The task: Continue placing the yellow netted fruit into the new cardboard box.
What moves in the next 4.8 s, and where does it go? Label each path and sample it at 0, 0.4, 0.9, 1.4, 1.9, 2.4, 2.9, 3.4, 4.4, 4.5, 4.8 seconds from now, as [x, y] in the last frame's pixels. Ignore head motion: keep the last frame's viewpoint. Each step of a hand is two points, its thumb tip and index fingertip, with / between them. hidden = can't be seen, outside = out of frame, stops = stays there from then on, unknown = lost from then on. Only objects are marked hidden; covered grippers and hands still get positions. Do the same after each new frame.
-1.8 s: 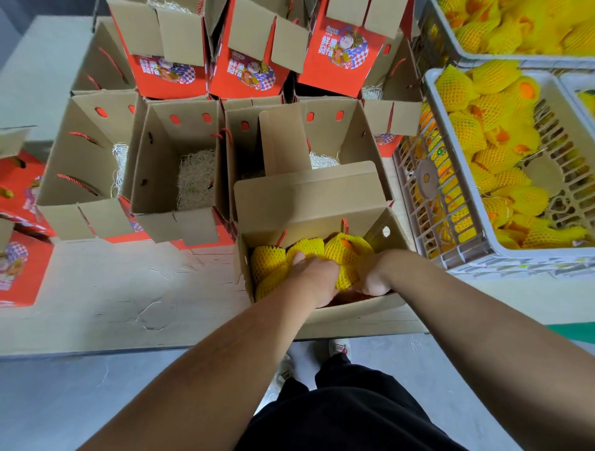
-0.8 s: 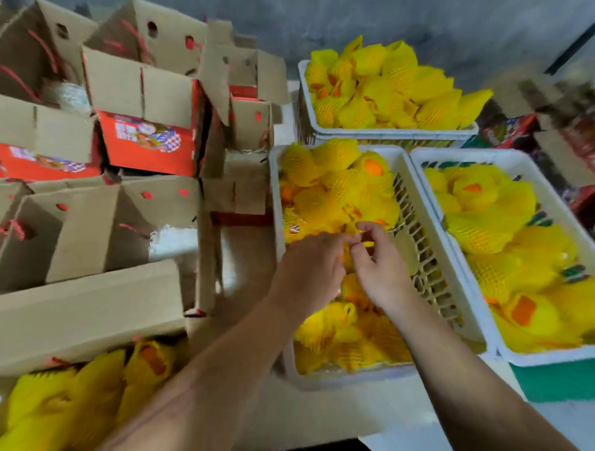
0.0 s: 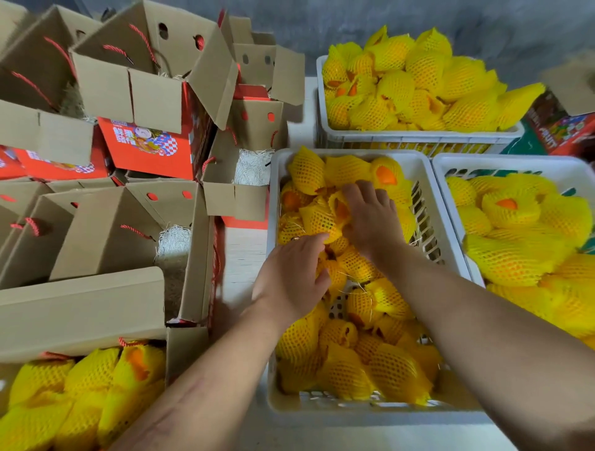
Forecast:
yellow netted fruit: [344, 206] [323, 232] [316, 233] [296, 232] [10, 344] [40, 392] [18, 404] [40, 397] stops
yellow netted fruit: hidden hidden hidden [335, 254] [86, 339] [42, 393] [64, 392] [87, 400] stops
left hand: [329, 263]/[326, 228] [337, 253]/[310, 208] [336, 247]/[303, 208] [318, 252]/[288, 216] outside/[18, 321] [34, 424]/[36, 366] [16, 441]/[9, 378] [14, 433]/[19, 428] [137, 385]/[150, 358] [196, 355]/[210, 330] [327, 281]/[337, 259]
right hand: [350, 224]/[346, 191] [343, 213]/[321, 221] [314, 250]/[331, 227] [342, 233]/[318, 226] [87, 340]/[94, 303] [44, 395]/[46, 385] [51, 435]/[116, 343] [104, 439]/[151, 357] [164, 352]/[152, 329] [223, 327]/[212, 309] [350, 256]/[359, 232]

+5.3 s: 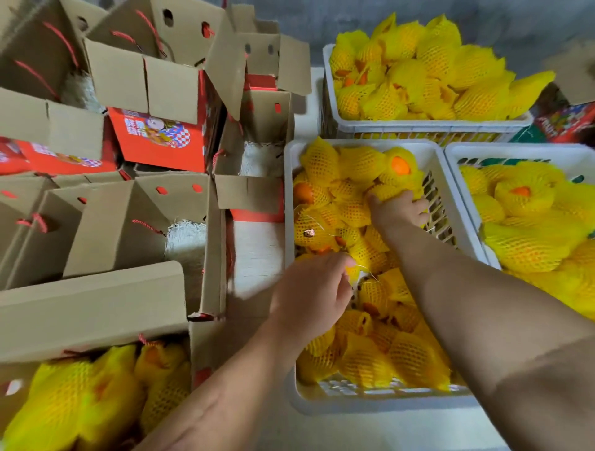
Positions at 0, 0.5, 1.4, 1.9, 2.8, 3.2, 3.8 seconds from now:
yellow netted fruit: [58, 395] [58, 395] [68, 398] [50, 405] [71, 389] [68, 392] [63, 389]
yellow netted fruit: [389, 197] [352, 251] [113, 385] [91, 394] [107, 385] [87, 399] [89, 392]
left hand: [347, 275]/[354, 258] [324, 255]/[311, 224] [39, 404]/[49, 383] [22, 409]/[15, 388] [69, 431]/[83, 376] [66, 413]/[68, 361] [36, 410]/[47, 347]
right hand: [371, 194]/[405, 196] [337, 249]/[363, 224] [120, 394]/[156, 342] [103, 408]/[141, 346] [122, 393]/[147, 364] [88, 403]/[136, 363] [80, 426]/[125, 340]

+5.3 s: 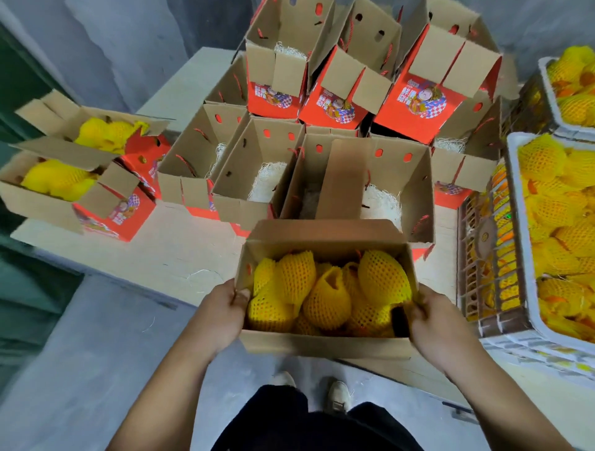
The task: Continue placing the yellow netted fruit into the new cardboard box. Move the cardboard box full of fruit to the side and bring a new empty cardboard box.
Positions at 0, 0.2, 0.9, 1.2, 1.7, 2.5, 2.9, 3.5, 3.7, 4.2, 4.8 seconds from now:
open red cardboard fruit box: [325, 290] [273, 291] [25, 190] [9, 84] [83, 33] [155, 121] [158, 116] stops
open red cardboard fruit box: [386, 191] [386, 191] [386, 191] [386, 191] [386, 191] [386, 191] [386, 191] [386, 191] [386, 191] [379, 182] [433, 225]
left hand: [244, 287]/[254, 289] [183, 295]/[195, 303] outside outside outside/[11, 27] [102, 103]/[108, 110] [100, 96]/[110, 91] [250, 200]/[264, 194] [308, 214]/[319, 207] [356, 228]/[369, 216] [376, 241]/[367, 228]
right hand: [407, 301]/[398, 299] [358, 293]/[347, 300] [85, 188]/[84, 196] [66, 81]/[60, 86] [120, 45]/[118, 47] [167, 119]/[178, 121] [111, 103]/[120, 101] [261, 210]/[274, 186] [321, 231]/[335, 206] [365, 249]/[370, 233] [459, 273]/[455, 293]

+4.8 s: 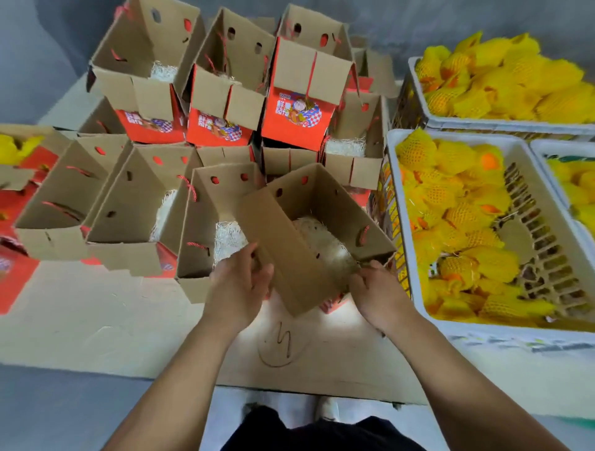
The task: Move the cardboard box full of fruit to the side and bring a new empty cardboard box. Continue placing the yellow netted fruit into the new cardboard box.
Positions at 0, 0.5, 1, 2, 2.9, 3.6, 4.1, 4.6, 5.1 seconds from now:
open red cardboard fruit box: [318, 237] [312, 260] [307, 300] [285, 304] [277, 299] stops
yellow netted fruit: [459, 272] [459, 272] [459, 272] [459, 272] [459, 272] [473, 244] [475, 241] [472, 236] [467, 226]
left hand: [269, 263]/[263, 249] [232, 225]/[238, 212] [241, 276]/[231, 245] [251, 285]/[251, 261] [446, 250]/[445, 247] [479, 262]/[456, 219] [461, 237]/[456, 233] [469, 239]/[454, 237] [491, 225]/[452, 179]
right hand: [355, 277]/[353, 299] [368, 301]/[370, 263] [391, 306]/[397, 265] [342, 284]/[346, 252] [483, 279]/[486, 247] [475, 217]/[470, 244] [484, 219]/[453, 228] [475, 216]/[455, 218] [461, 254]/[473, 207]

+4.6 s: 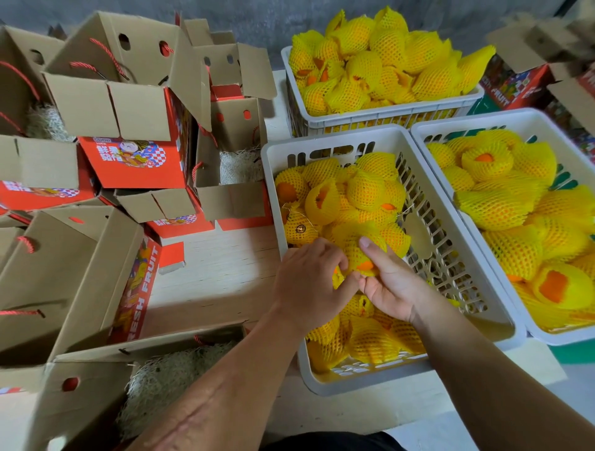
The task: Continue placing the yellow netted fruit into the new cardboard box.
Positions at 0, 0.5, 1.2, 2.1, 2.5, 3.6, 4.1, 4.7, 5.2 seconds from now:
yellow netted fruit: [363, 256] [352, 250] [335, 242] [196, 355] [106, 379] hidden hidden hidden [125, 382]
yellow netted fruit: [323, 202] [323, 202] [317, 198] [258, 288] [154, 394] [92, 415] [68, 427] [161, 386] [194, 374]
left hand: [353, 269]/[341, 267] [365, 256]/[320, 206] [361, 266]/[318, 215] [212, 384]/[197, 320] [115, 395]/[79, 355] [99, 449]/[90, 387] [79, 427]/[76, 402] [82, 410]/[106, 388] [144, 415]/[147, 401]
right hand: [356, 239]/[347, 235] [354, 282]/[357, 225] [321, 202]/[327, 185] [235, 297]/[253, 275] [140, 397]/[163, 373] [75, 419]/[120, 398] [50, 432]/[95, 385] [135, 387]/[191, 354] [175, 360]/[224, 353]

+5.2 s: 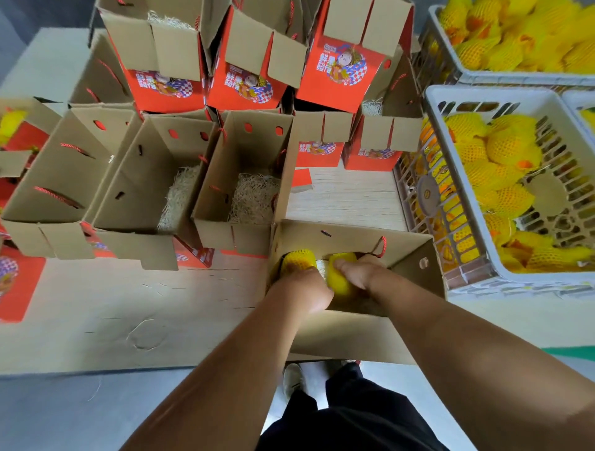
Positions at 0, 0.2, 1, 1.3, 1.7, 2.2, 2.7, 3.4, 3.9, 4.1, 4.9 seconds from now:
yellow netted fruit: [342, 273] [338, 273] [347, 264] [349, 273] [374, 281] [336, 265] [345, 276] stops
yellow netted fruit: hidden hidden [497, 226] [497, 226] [497, 226] [497, 226] [497, 226] [493, 223] [502, 186] [530, 174] [374, 271]
left hand: [325, 287]/[313, 282] [326, 286]/[311, 274] [356, 280]/[342, 270] [337, 280]/[333, 274] [372, 257]/[369, 263] [344, 281]/[318, 258] [367, 243]/[366, 243] [509, 223]/[513, 222] [489, 200]/[501, 189] [441, 210]/[446, 203] [317, 282]/[327, 284]
right hand: [332, 257]/[358, 266] [344, 256]/[351, 269] [349, 272]/[348, 273] [367, 276]/[362, 277] [405, 243]/[390, 244] [376, 266]/[371, 264] [393, 264]/[370, 250] [487, 221]/[497, 214] [489, 206]/[512, 173] [506, 190]/[548, 146] [374, 264]/[376, 258]

